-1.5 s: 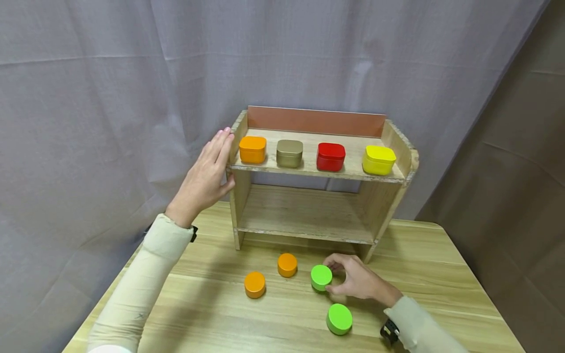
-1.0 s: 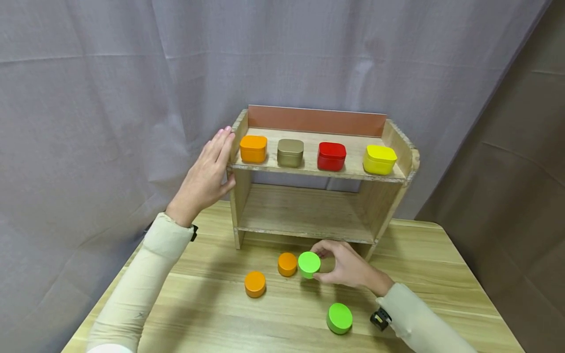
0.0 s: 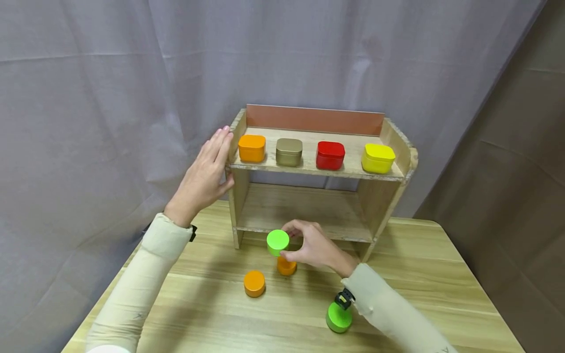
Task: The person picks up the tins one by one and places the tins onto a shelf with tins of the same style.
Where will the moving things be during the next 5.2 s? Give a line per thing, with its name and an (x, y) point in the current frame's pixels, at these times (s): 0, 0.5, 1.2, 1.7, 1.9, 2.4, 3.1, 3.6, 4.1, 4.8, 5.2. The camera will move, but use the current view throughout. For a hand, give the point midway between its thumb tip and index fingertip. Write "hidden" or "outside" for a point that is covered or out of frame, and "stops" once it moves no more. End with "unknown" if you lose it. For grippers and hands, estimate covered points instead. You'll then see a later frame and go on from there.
round green tin: (278, 242) (265, 225) (254, 215) stops
right hand: (290, 243) (277, 227) (265, 215) (265, 215) (268, 215) (296, 223) (349, 264) (356, 295) (353, 310) (349, 315) (348, 314)

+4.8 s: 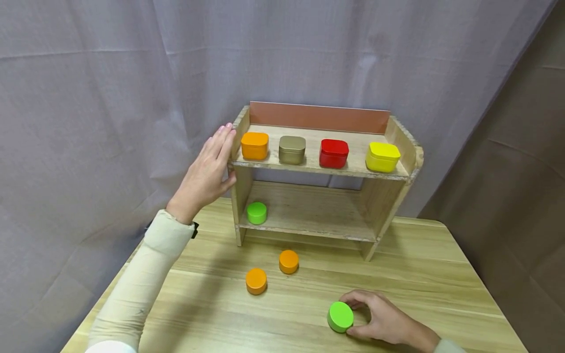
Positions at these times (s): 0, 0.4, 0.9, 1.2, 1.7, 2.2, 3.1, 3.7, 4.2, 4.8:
round green tin: (340, 317) (339, 314) (331, 304) (322, 296) (307, 272) (300, 242) (289, 217) stops
right hand: (350, 314) (350, 313) (342, 303) (332, 295) (318, 272) (311, 245) (300, 218) (300, 217) (302, 217) (312, 225)

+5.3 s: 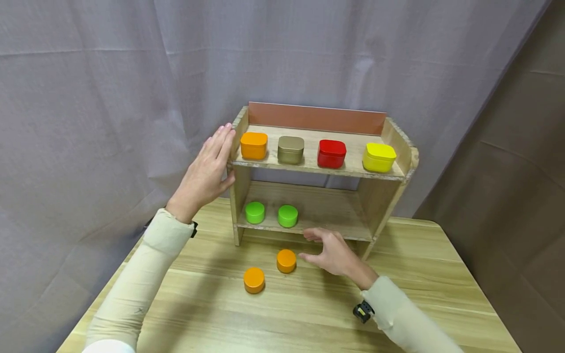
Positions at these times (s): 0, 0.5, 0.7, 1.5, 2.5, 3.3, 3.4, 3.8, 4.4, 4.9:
round orange tin: (286, 261) (286, 261) (286, 261) (287, 261) (296, 260) (318, 242) (320, 239) (320, 228) (319, 221) (319, 221)
right hand: (310, 243) (303, 256) (300, 258) (296, 261) (305, 260) (327, 243) (328, 240) (330, 228) (329, 220) (329, 220)

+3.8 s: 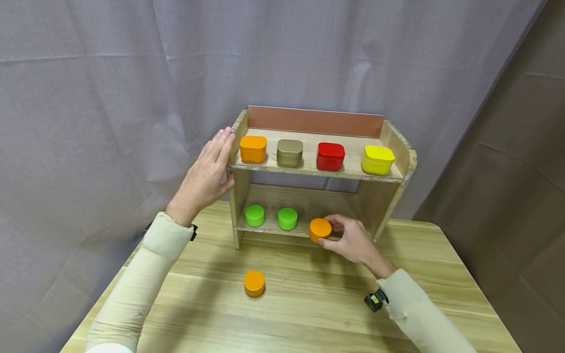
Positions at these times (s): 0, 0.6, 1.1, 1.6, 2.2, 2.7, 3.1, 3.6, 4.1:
right hand: (329, 231) (329, 222) (328, 223) (329, 222) (324, 225) (300, 253) (283, 269) (270, 277) (264, 283)

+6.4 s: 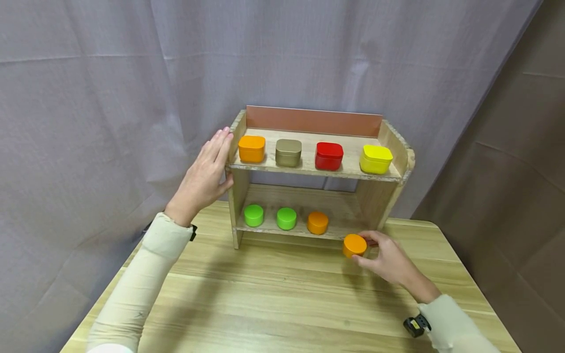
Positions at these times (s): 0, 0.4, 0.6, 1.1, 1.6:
round orange tin: (355, 246) (354, 234) (353, 230) (350, 227) (348, 227)
right hand: (363, 246) (364, 234) (363, 230) (361, 225) (359, 226)

